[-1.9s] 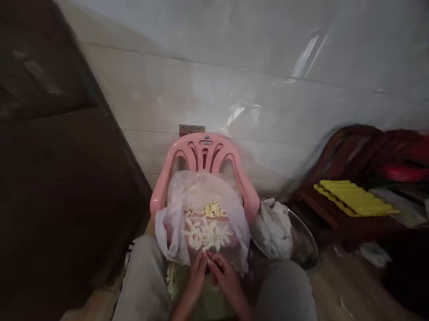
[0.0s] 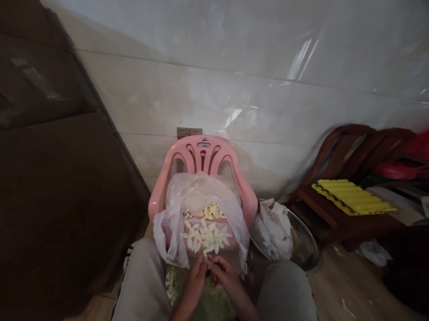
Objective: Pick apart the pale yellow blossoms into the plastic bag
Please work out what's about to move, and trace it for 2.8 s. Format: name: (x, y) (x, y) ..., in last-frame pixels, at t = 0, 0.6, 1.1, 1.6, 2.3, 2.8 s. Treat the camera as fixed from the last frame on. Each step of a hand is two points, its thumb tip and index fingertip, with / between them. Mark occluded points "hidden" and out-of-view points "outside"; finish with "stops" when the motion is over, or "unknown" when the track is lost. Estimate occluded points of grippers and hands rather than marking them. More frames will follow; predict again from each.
pale yellow blossom: (205, 254) (206, 255) (206, 256) (209, 255) (211, 256) (214, 256)
left hand: (209, 256)/(211, 253) (208, 257)/(211, 255) (209, 256)/(213, 257) (212, 262)/(214, 255) (212, 261)/(218, 260) (214, 262)/(219, 262)

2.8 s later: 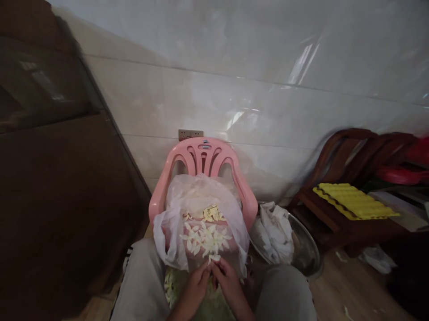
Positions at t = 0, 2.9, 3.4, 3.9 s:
pale yellow blossom: (214, 259) (195, 238) (182, 244) (179, 262)
left hand: (213, 265)/(218, 265) (205, 211)/(200, 217) (180, 254)/(176, 257) (176, 265)/(172, 269)

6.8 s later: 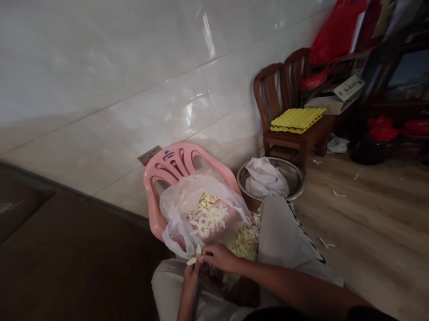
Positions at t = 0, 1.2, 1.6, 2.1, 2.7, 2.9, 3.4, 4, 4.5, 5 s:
pale yellow blossom: (195, 257) (195, 257) (200, 257) (206, 253) (209, 251) (220, 247) (219, 241) (205, 244) (199, 245) (200, 246)
left hand: (201, 255)/(204, 257) (200, 254)/(202, 260) (205, 254)/(208, 262) (209, 249)/(212, 265) (210, 256)/(212, 257) (213, 255)/(214, 249) (214, 246)/(218, 248) (208, 242)/(210, 244) (204, 241)/(206, 250) (204, 243)/(206, 252)
right hand: (201, 258)/(203, 263) (198, 250)/(201, 259) (203, 250)/(209, 260) (210, 248)/(214, 257) (212, 262)/(212, 266) (215, 260)/(211, 259) (212, 252)/(212, 252) (208, 250)/(209, 255) (207, 249)/(209, 256) (211, 251)/(213, 259)

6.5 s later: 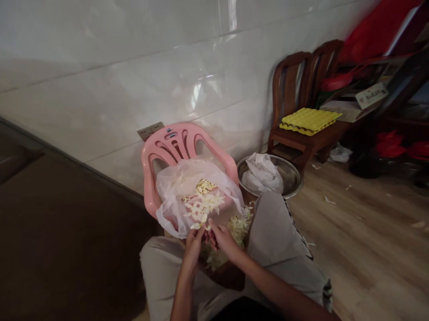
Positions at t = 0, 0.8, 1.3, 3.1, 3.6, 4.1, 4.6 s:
pale yellow blossom: (201, 224) (202, 228) (205, 233) (198, 228) (193, 245) (195, 244) (196, 249)
right hand: (209, 219)/(210, 235) (206, 225)/(209, 239) (207, 229)/(212, 236) (205, 228)/(208, 238) (200, 243)/(202, 253) (202, 246)/(204, 253) (203, 251)/(207, 256)

